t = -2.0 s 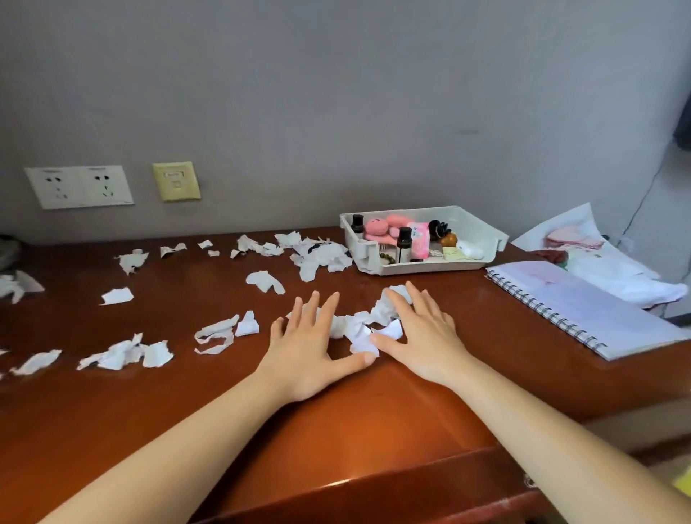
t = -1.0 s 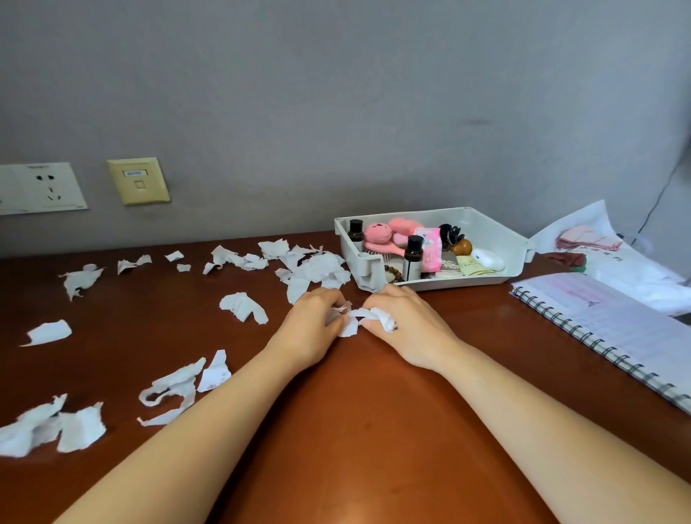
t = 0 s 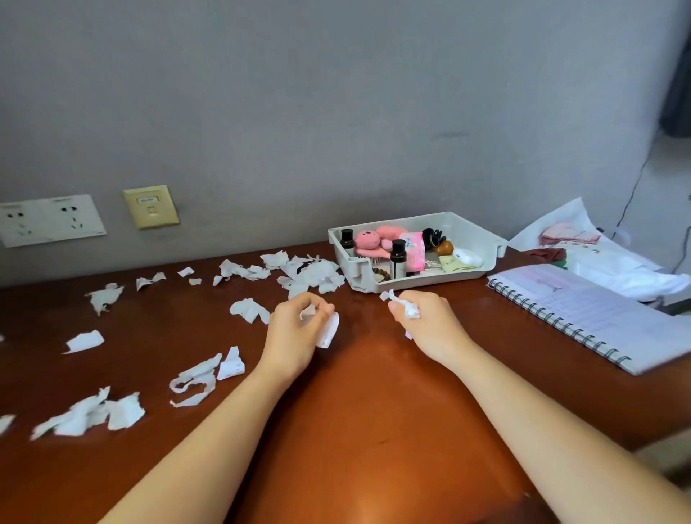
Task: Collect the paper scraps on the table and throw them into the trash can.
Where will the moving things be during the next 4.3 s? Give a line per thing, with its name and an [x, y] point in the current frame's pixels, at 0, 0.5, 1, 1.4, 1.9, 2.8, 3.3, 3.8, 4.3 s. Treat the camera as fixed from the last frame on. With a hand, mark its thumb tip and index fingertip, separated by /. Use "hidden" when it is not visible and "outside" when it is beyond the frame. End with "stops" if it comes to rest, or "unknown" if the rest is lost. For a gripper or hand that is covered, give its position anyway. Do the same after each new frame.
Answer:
bunch of white paper scraps: [325, 325] [403, 328] outside outside outside outside hidden hidden hidden
bunch of white paper scraps: [406, 308] [485, 325] outside outside outside outside hidden hidden hidden
left hand: [329, 301]/[330, 318] [416, 299]/[411, 324] outside outside outside outside outside outside [452, 441]/[441, 371]
right hand: [394, 302]/[410, 322] [458, 320]/[489, 345] outside outside outside outside outside outside [484, 425]/[467, 408]

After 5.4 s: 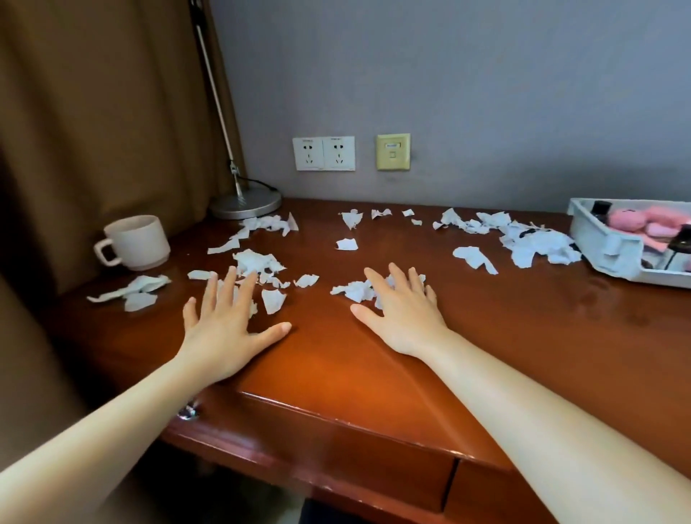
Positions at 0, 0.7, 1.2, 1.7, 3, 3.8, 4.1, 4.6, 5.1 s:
bunch of white paper scraps: [274, 299] [280, 285] [294, 281] [301, 276] outside outside outside outside outside
bunch of white paper scraps: [360, 291] [340, 286] [338, 283] [351, 280] outside outside outside outside outside
left hand: [292, 320]/[254, 265] [297, 285]/[296, 281] [296, 274]/[297, 279] [298, 263]/[295, 276] outside outside outside outside outside
right hand: [352, 302]/[366, 264] [322, 281]/[326, 280] [320, 280]/[330, 252] [340, 267]/[339, 266] outside outside outside outside outside

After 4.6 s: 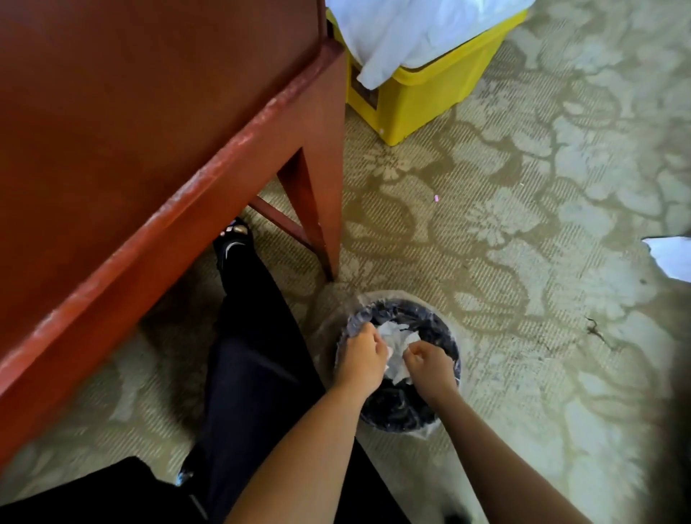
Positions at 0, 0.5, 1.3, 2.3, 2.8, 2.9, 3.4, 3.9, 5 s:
bunch of white paper scraps: [385, 349] [386, 369] hidden hidden hidden hidden hidden hidden hidden
left hand: [379, 337]/[379, 348] [389, 352]/[382, 332] [301, 377]/[306, 273] unknown
right hand: [410, 351]/[411, 370] [411, 349]/[404, 343] [364, 294]/[360, 297] unknown

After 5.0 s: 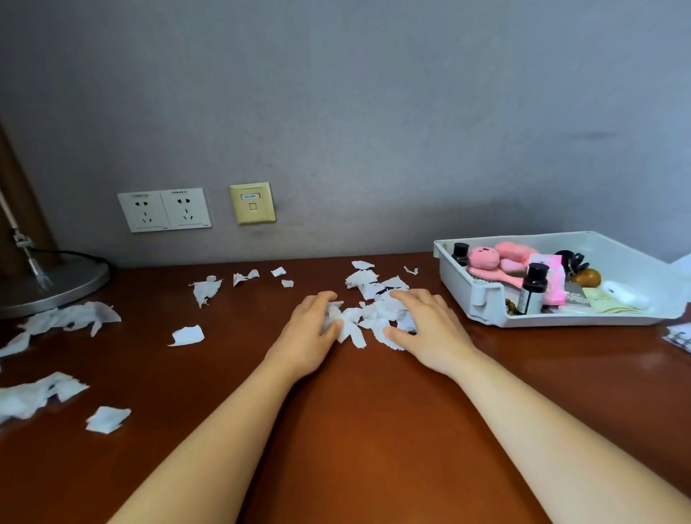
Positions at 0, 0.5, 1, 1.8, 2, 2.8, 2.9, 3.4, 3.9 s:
bunch of white paper scraps: [343, 322] [341, 318] [337, 305] [431, 373] [503, 395] hidden hidden hidden outside
large bunch of white paper scraps: [388, 317] [386, 316] [404, 297] [503, 336] [585, 351] hidden hidden hidden outside
left hand: [338, 317]/[337, 291] [327, 308]/[330, 308] [321, 293]/[326, 295] [404, 348]/[411, 345] [468, 359]/[473, 360] unknown
right hand: [383, 323]/[389, 286] [388, 315]/[395, 326] [405, 289]/[417, 308] [525, 322]/[553, 359] [614, 331]/[663, 378] unknown

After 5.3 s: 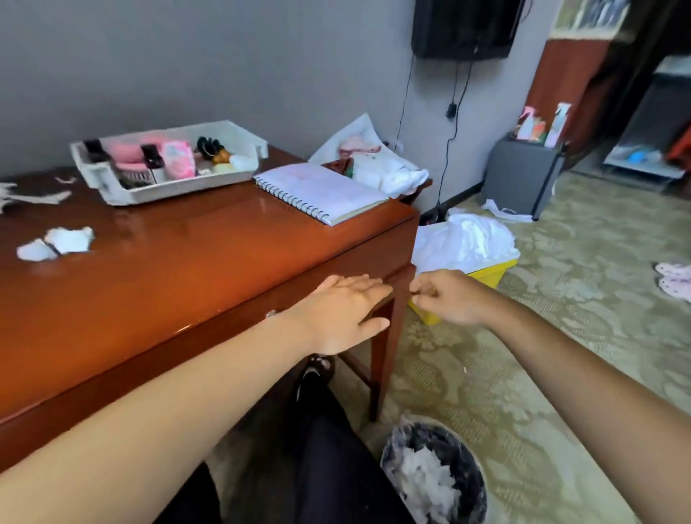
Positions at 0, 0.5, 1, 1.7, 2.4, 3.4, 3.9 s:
small bunch of white paper scraps: [59, 243] [59, 243] [59, 243] [52, 225] [51, 216] [52, 206] [40, 202]
left hand: [388, 316]/[394, 280] [136, 258]/[153, 213] outside outside outside [21, 194]/[0, 168] outside/[7, 201]
right hand: [411, 297]/[408, 294] [210, 240]/[210, 234] [33, 276]/[45, 231] [14, 227]/[27, 211] [9, 207]/[29, 214] [16, 178]/[31, 179] [15, 203]/[18, 185]

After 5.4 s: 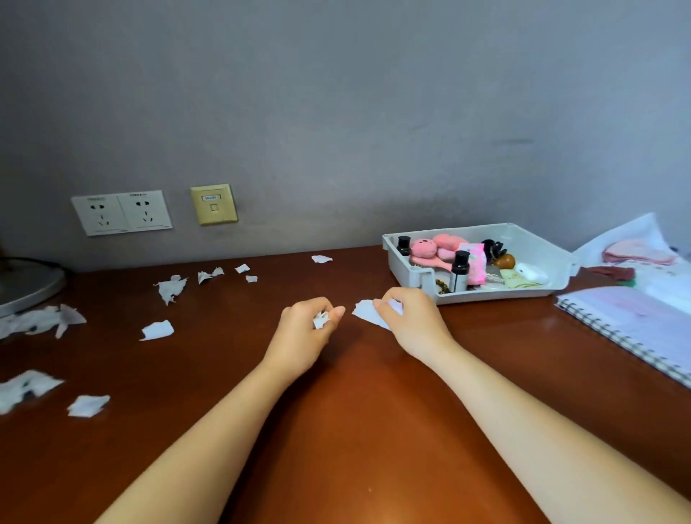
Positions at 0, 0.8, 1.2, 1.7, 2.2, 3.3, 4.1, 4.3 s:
small bunch of white paper scraps: [321, 320] [634, 450] outside outside outside hidden hidden hidden
small bunch of white paper scraps: [375, 312] outside outside outside outside hidden hidden hidden
left hand: [341, 304]/[332, 327] outside/[677, 495] outside outside outside outside outside [565, 428]/[534, 348]
right hand: [377, 296]/[379, 314] outside outside outside outside outside outside [585, 391]/[574, 397]

